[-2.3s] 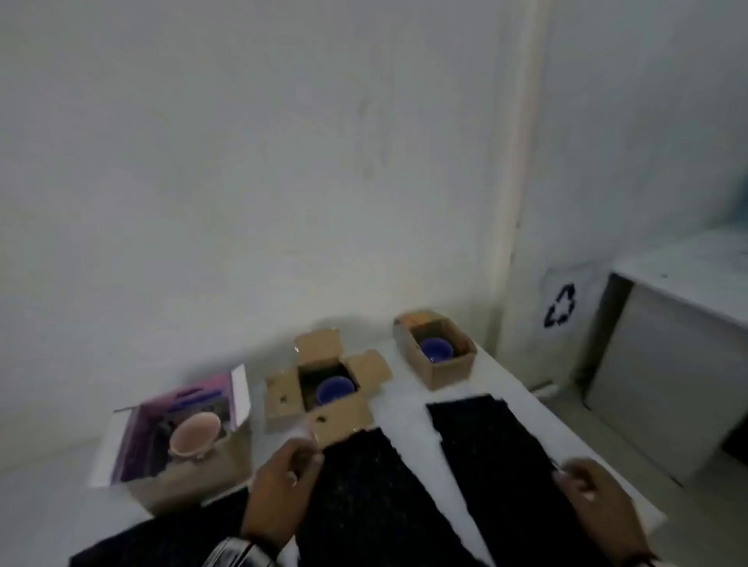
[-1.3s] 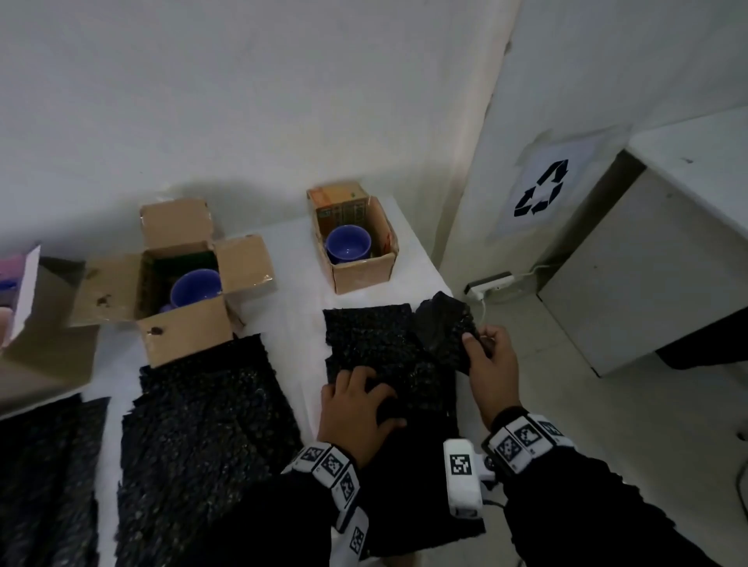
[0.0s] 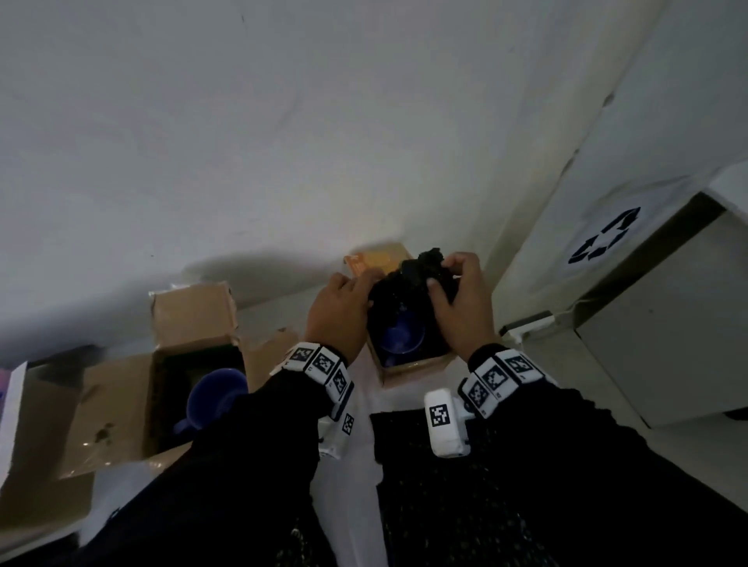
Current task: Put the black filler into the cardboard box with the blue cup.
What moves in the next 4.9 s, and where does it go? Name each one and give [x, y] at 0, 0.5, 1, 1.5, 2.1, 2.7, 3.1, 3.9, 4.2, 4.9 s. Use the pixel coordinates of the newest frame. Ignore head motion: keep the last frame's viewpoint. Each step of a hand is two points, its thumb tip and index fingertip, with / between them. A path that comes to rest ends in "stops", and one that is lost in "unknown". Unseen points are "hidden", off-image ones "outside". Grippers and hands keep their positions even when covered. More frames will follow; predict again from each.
small black filler piece: [411, 281] [398, 289] [394, 295] stops
small black filler piece: hidden hidden hidden hidden hidden [531, 498] [513, 484] [419, 382] [406, 387] [409, 380]
left hand: [364, 308]/[379, 282] [376, 297]/[364, 300] [379, 319]/[364, 318] [383, 319]/[376, 305] [418, 484]/[417, 452] outside/[438, 517] [442, 524]/[423, 517] [359, 383]/[377, 377] [360, 382]/[372, 376] [382, 380]/[381, 368]
right hand: [434, 281]/[440, 268] [423, 310]/[417, 306] [419, 317]/[413, 301] [424, 318]/[419, 308] outside/[471, 506] [564, 466]/[546, 456] [545, 463]/[534, 441] [458, 332]/[447, 315] [429, 351]/[437, 361] [446, 363]/[427, 354]

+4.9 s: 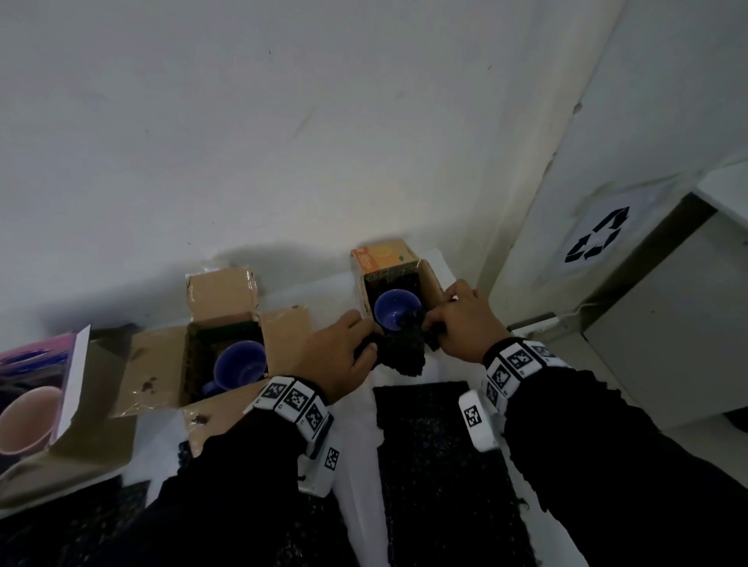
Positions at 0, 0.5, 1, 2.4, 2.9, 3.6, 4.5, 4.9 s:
small black filler piece: [403, 348] [396, 356] [404, 314] [404, 332] [403, 335] [407, 334] hidden hidden
small black filler piece: hidden hidden hidden hidden hidden hidden [442, 456] [456, 410]
left hand: [378, 342]/[379, 337] [375, 360]/[379, 344] [389, 304]/[386, 289] [399, 353]/[390, 349] [373, 355]/[384, 353] [373, 359]/[386, 346] [460, 537]/[398, 422] [404, 449]/[411, 437]
right hand: [437, 337]/[422, 330] [415, 317]/[418, 315] [417, 316]/[417, 294] [415, 338]/[425, 336] [418, 336]/[424, 340] [433, 347]/[429, 341] [457, 458]/[475, 458] [511, 421]/[474, 394]

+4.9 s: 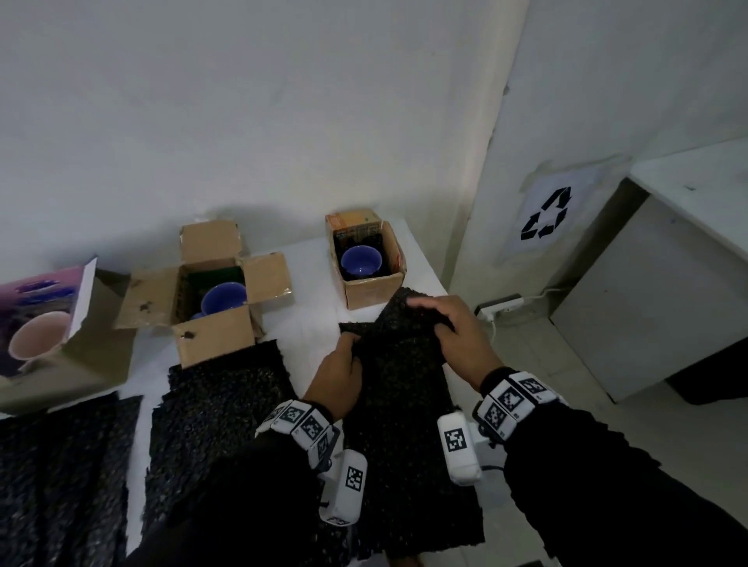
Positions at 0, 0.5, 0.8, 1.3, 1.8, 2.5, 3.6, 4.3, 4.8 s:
small black filler piece: [397, 323] [380, 312] [385, 255] [381, 247] [376, 245] [373, 240] [377, 257] [378, 261] [381, 264]
left hand: [356, 357]/[362, 348] [346, 322]/[344, 311] [351, 245]/[355, 233] [362, 233]/[374, 227] [366, 251]/[378, 240] [371, 285]/[368, 269] [359, 294]/[369, 282] [377, 311]/[383, 285] [380, 315]/[376, 289]
right hand: [440, 329]/[409, 304] [401, 314]/[394, 306] [407, 264]/[406, 273] [396, 249]/[401, 242] [379, 269]/[393, 279] [391, 254]/[390, 260] [378, 250]/[386, 253] [383, 259]/[391, 271] [386, 256]/[382, 252]

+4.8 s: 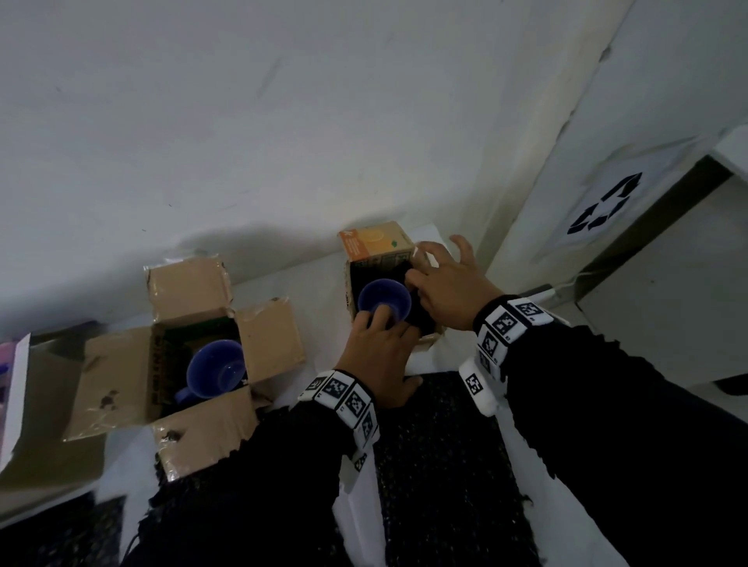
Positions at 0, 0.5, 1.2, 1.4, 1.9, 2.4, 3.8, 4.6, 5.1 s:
small black filler piece: [417, 302] [410, 277] stops
small black filler piece: hidden hidden [423, 411] [418, 400] [428, 423] [471, 394] [358, 300] [370, 315] [369, 349]
left hand: [423, 380]/[414, 339] [408, 410]/[414, 369] [431, 499]/[404, 440] [433, 476]/[382, 413] [404, 442]/[387, 442] [470, 474]/[445, 420] [366, 361]/[364, 333] [356, 353]/[367, 331] [356, 349]/[358, 333]
right hand: [424, 292]/[417, 285] [445, 457]/[445, 409] [464, 443]/[467, 432] [474, 430]/[469, 422] [481, 428]/[490, 420] [473, 391]/[464, 381] [376, 286]/[361, 273] [384, 304]/[357, 291] [383, 302]/[355, 288]

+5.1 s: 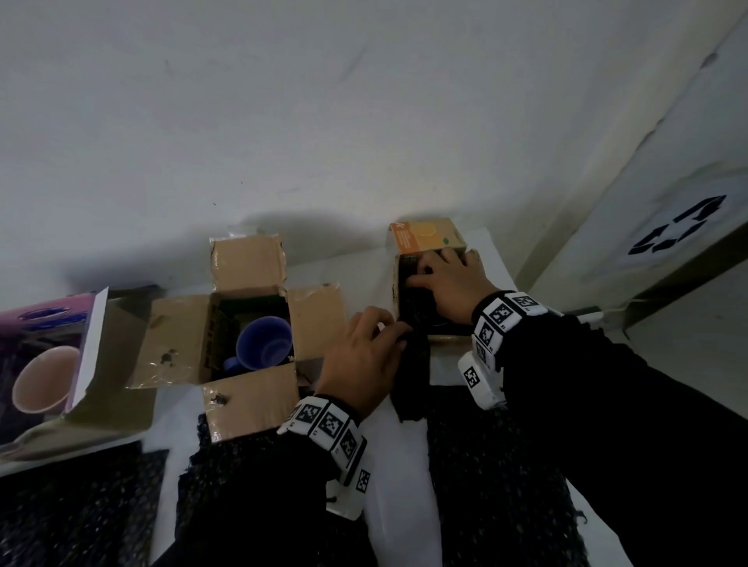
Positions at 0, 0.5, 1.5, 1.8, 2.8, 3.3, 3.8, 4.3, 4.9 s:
small black filler piece: [413, 345] [424, 360] [417, 321] [416, 313] [413, 324] [437, 329] [452, 338] stops
left hand: [402, 341]/[404, 326] [386, 309]/[400, 290] [370, 309]/[403, 281] [399, 292]/[404, 284] [400, 276]/[388, 265] [418, 318]/[420, 302] [401, 345]/[434, 334] [402, 355]/[429, 346] [421, 343]/[423, 345]
right hand: [430, 300]/[402, 283] [405, 316]/[426, 312] [431, 328]/[407, 316] [428, 326]/[406, 320] [427, 330]/[409, 319] [443, 326]/[430, 317] [468, 335]/[452, 326] [463, 359]/[467, 360] [481, 347]/[463, 329]

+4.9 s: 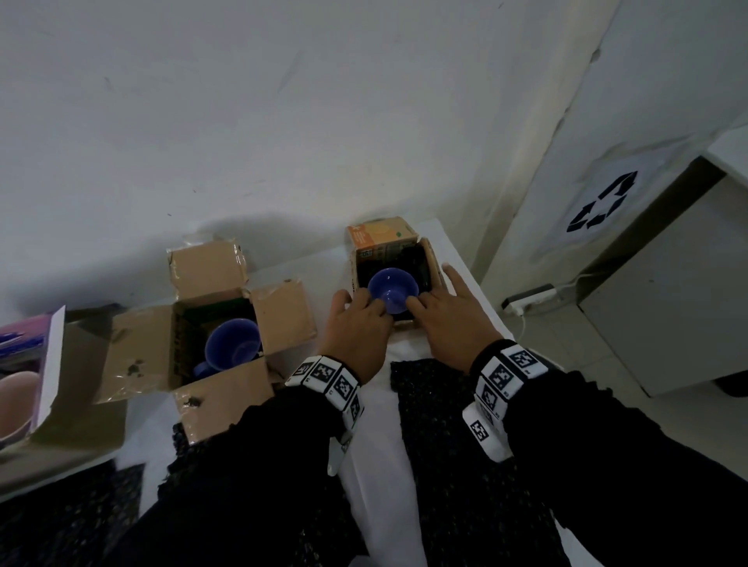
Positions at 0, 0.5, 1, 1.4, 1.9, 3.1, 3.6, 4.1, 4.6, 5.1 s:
large black filler sheet: [470, 474] [470, 474] [470, 474] [470, 474] [459, 475] [391, 250] [386, 212] [373, 265] [374, 283] [372, 292]
left hand: [382, 326]/[385, 328] [387, 309]/[375, 273] [389, 306]/[380, 279] [418, 376]/[417, 330] [399, 399]/[391, 383] [371, 280]/[387, 256] [370, 216]/[367, 217] [362, 328]/[373, 306] [364, 327]/[377, 325] [370, 356]/[377, 348]
right hand: [436, 323]/[420, 310] [412, 293]/[406, 264] [431, 288]/[427, 262] [468, 399]/[473, 346] [445, 393]/[442, 374] [443, 272]/[428, 254] [435, 226]/[422, 207] [431, 305]/[422, 299] [434, 316]/[419, 316] [438, 331]/[426, 332]

